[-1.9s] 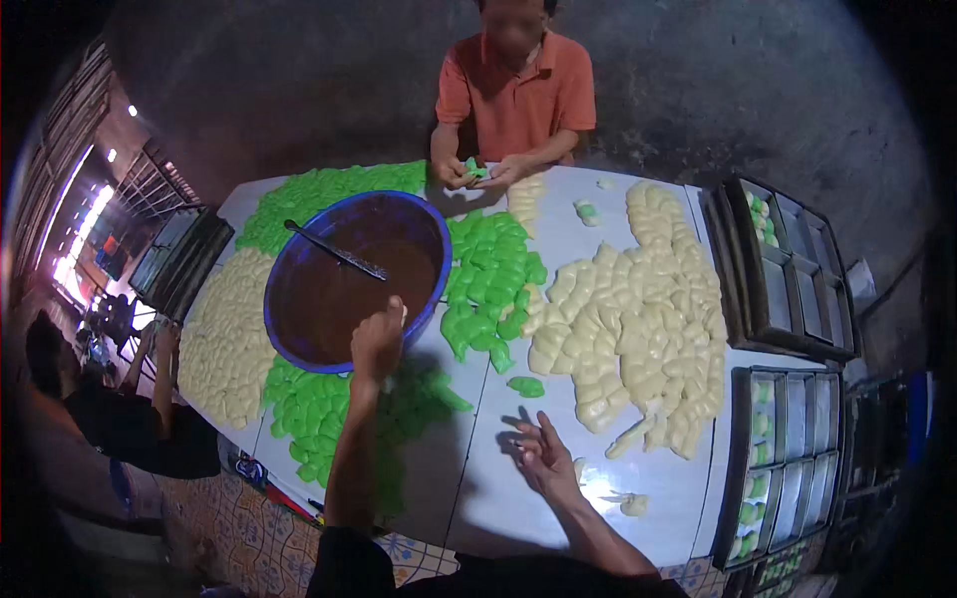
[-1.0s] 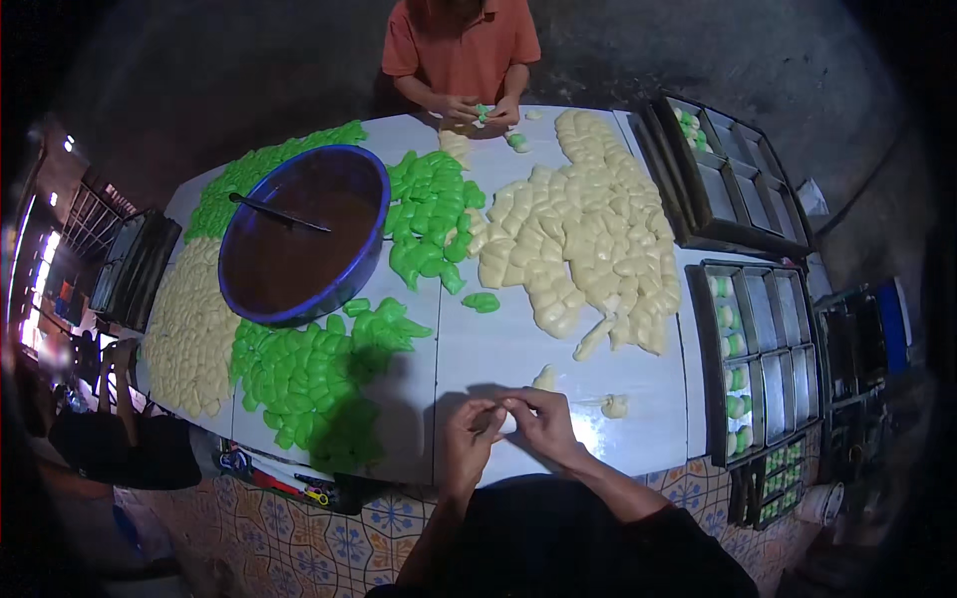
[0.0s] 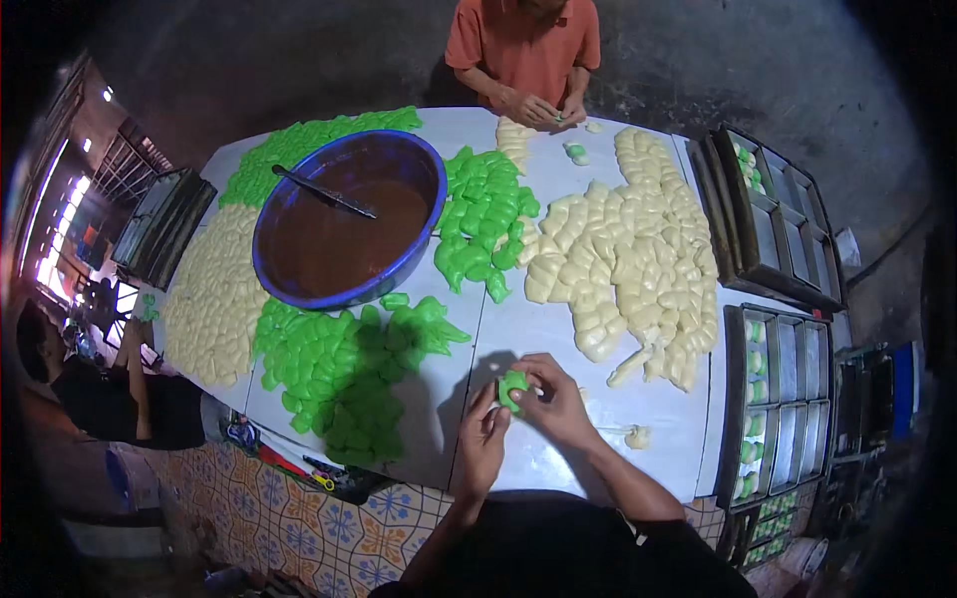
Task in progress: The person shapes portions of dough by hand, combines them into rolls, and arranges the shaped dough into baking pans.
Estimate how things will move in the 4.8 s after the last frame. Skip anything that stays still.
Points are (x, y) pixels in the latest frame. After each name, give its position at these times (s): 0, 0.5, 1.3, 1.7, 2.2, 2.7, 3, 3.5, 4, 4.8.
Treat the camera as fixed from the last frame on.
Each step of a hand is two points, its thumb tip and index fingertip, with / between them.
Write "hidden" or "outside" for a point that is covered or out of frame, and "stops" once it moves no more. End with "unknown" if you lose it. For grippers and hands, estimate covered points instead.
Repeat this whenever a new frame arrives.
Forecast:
green dough piece: (511, 389) (534, 400) (476, 337) (516, 405) (513, 401) stops
cream dough piece: (637, 438) (637, 438) (637, 438) (637, 438) (637, 438) (637, 438) (625, 438) (543, 421) (413, 243) (512, 379)
left hand: (503, 406)/(500, 386) (452, 402)/(513, 389) (412, 304)/(459, 319) (515, 411)/(512, 396) (513, 438)/(507, 428) (496, 390)/(496, 371) (513, 403)/(513, 384) (537, 420)/(537, 409) (369, 223)/(403, 239) (514, 400)/(506, 367)
right hand: (515, 387)/(513, 365) (518, 421)/(510, 369) (520, 373)/(509, 357) (531, 410)/(525, 392) (517, 431)/(506, 409) (563, 395)/(558, 371) (617, 438)/(620, 421) (550, 401)/(544, 378) (555, 400)/(551, 336) (525, 404)/(520, 382)

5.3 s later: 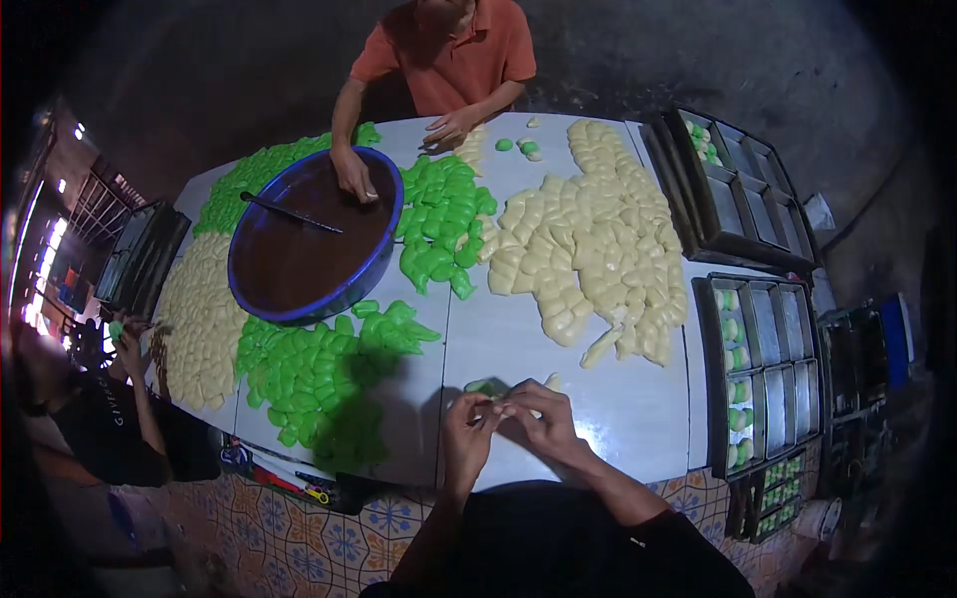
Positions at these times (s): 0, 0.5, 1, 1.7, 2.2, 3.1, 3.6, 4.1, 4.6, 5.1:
cream dough piece: (487, 407) (487, 407) (480, 409) (789, 323) (781, 332) (766, 350) stops
green dough piece: (483, 389) (481, 391) (479, 393) (797, 320) (772, 345) stops
cream dough piece: (502, 408) (466, 378) (640, 356) (805, 315) (796, 326) (779, 346) stops
cream dough piece: (553, 383) (553, 383) (553, 383) (553, 383) (553, 383) (504, 410) (434, 305) (369, 261) (489, 390) (504, 422)
left hand: (500, 402)/(499, 402) (430, 403)/(421, 386) (433, 394)/(430, 383) (426, 391)/(406, 379) (417, 383)/(419, 378) (501, 417)/(502, 403) (351, 296)/(414, 290) (369, 254)/(372, 261) (490, 400)/(482, 375) (500, 417)/(467, 381)
right hand: (507, 415)/(500, 400) (476, 389)/(453, 367) (481, 412)/(465, 382) (782, 320)/(802, 311) (768, 341)/(778, 332) (512, 409)/(504, 393) (519, 398)/(503, 332) (495, 374)/(502, 332) (508, 400)/(500, 376) (505, 405)/(500, 378)

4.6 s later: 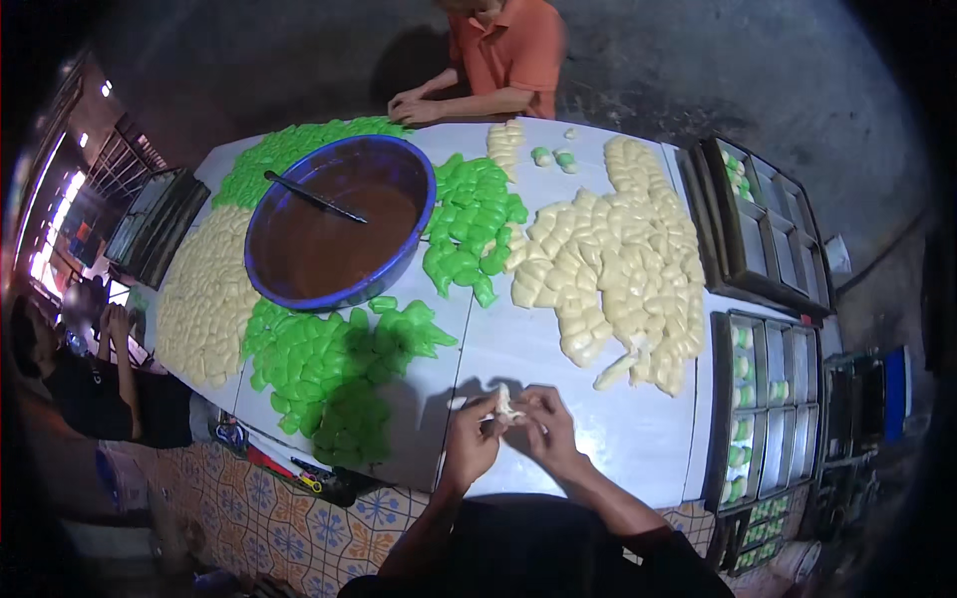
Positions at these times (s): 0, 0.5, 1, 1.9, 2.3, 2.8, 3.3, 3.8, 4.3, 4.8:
cream dough piece: (505, 405) (517, 436) (504, 415) stops
green dough piece: (486, 296) (486, 296) (481, 289) (595, 426) stops
green dough piece: hidden hidden (469, 282) (469, 282) (473, 278) (530, 399) (522, 379) (384, 266) (483, 377) (509, 430)
left hand: (504, 413)/(499, 387) (511, 431)/(483, 392) (440, 414)/(437, 405) (449, 348)/(449, 327) (445, 421)/(447, 415) (531, 414)/(520, 383) (410, 387)/(496, 359) (373, 222)/(388, 263) (475, 387)/(476, 372) (501, 420)/(496, 417)
right hand: (521, 415)/(517, 392) (518, 419)/(515, 392) (487, 327)/(488, 299) (596, 408)/(594, 398) (472, 296)/(469, 279) (532, 401)/(535, 373) (507, 409)/(489, 361) (507, 386)/(522, 333) (502, 393)/(495, 377) (507, 417)/(502, 401)

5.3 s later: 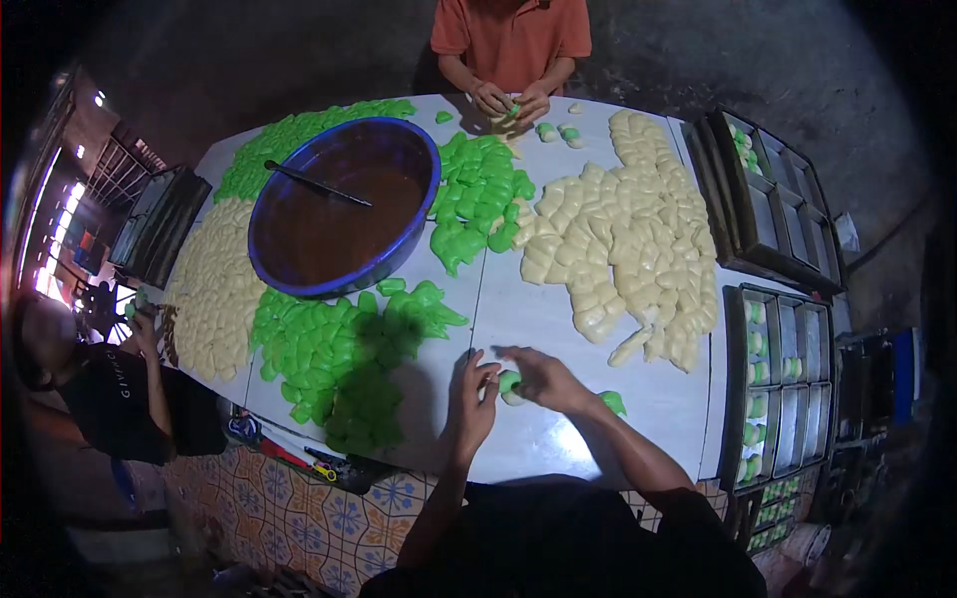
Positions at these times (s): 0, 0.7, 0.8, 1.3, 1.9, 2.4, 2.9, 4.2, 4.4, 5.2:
cream dough piece: (513, 398) (513, 398) (513, 398) (513, 398) (513, 398) (513, 398) (513, 398) (513, 398) (513, 398) (776, 366)
green dough piece: (510, 383) (506, 383) (506, 383) (506, 383) (506, 383) (506, 383) (506, 383) (506, 383) (506, 383) (779, 360)
cream dough piece: (628, 347) (629, 352) (623, 353) (512, 386) (528, 400) (370, 214) (490, 328) (496, 367) (491, 377) (787, 354)
left hand: (496, 378)/(491, 362) (475, 390)/(477, 379) (486, 394)/(491, 384) (510, 388)/(509, 368) (520, 403)/(524, 392) (367, 195)/(383, 209) (429, 287)/(472, 302) (463, 368)/(454, 352) (458, 365)/(455, 350) (461, 382)/(449, 372)
right hand: (529, 385)/(515, 356) (630, 359)/(647, 333) (625, 353)/(637, 339) (544, 397)/(552, 350) (521, 389)/(507, 375) (540, 364)/(529, 309) (521, 345)/(505, 329) (512, 360)/(491, 336) (510, 372)/(486, 354) (760, 348)/(780, 329)

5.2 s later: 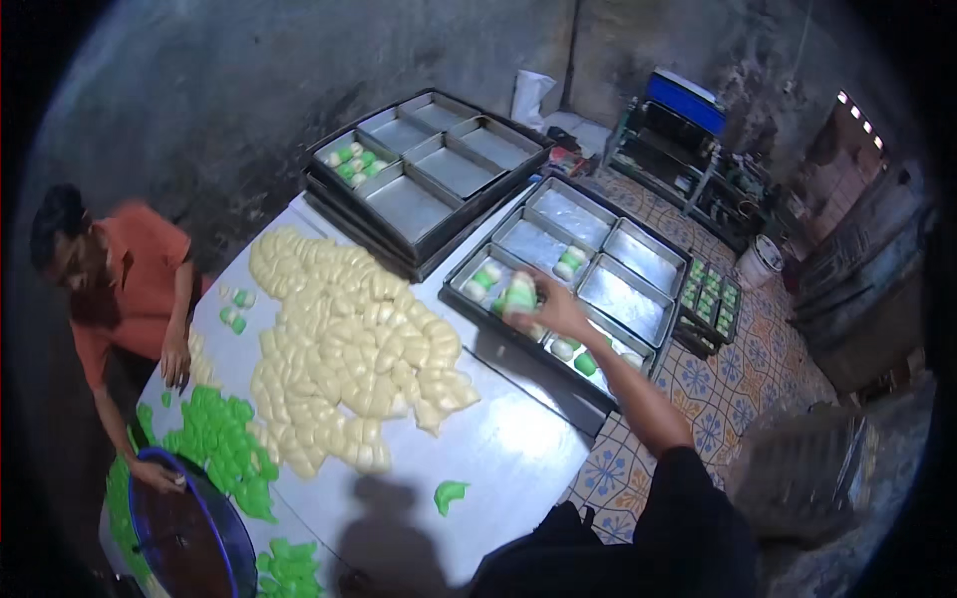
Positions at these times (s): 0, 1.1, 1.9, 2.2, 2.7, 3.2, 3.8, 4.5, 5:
cream dough piece: (517, 317) (497, 261) stops
green dough piece: (449, 495) (439, 497) (391, 575) (230, 532) (301, 551) (387, 561) (424, 567) (405, 541) (405, 541)
green dough piece: (519, 300) (502, 256) stops
cream dough piece: (522, 283) (508, 248) stops
cream dough piece: hidden hidden hidden hidden (358, 478) (358, 478) (358, 478) (415, 515) (380, 594)
left hand: (362, 582)/(350, 583) (371, 558)/(374, 553) (376, 591)/(375, 567) (205, 564)/(219, 537) (235, 560)/(250, 548) (394, 564)/(375, 552) (423, 567)/(381, 557) (373, 486)/(363, 461) (379, 585)/(372, 572)
right hand: (489, 320)/(493, 273) (446, 496)/(433, 467) outside/(369, 585) (370, 559)/(324, 515) (345, 533)/(329, 522) (398, 554)/(379, 553) (423, 558)/(398, 550) (420, 516)/(414, 500) (437, 470)/(427, 448)

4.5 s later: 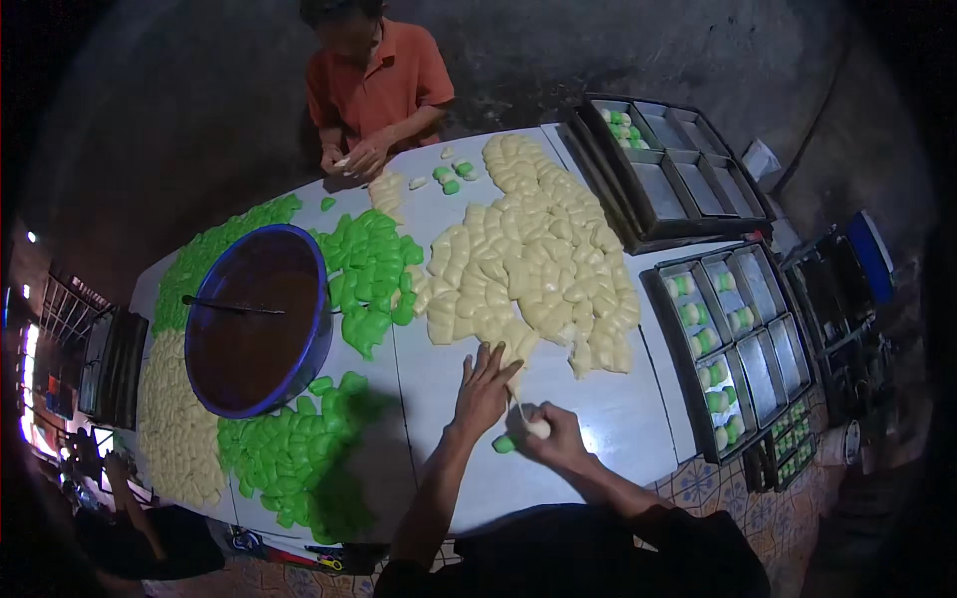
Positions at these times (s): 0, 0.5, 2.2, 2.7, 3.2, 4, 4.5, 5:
cream dough piece: (537, 426) (448, 471) (321, 326) (357, 369) (465, 446) (499, 426) stops
green dough piece: hidden hidden hidden hidden (378, 399) (378, 399) (375, 399) (430, 359)
left hand: (499, 384)/(512, 358) (444, 464)/(444, 450) (267, 333)/(305, 320) (292, 366)/(357, 354) (465, 447)/(461, 433) (457, 454)/(449, 445) (397, 467)/(394, 462) (400, 464)/(394, 459)
right hand: (525, 432)/(531, 417) (570, 406)/(574, 384) (473, 442)/(453, 368) (452, 404)/(445, 380) (480, 439)/(471, 424) (509, 430)/(490, 413) (396, 391)/(375, 378) (438, 356)/(433, 348)

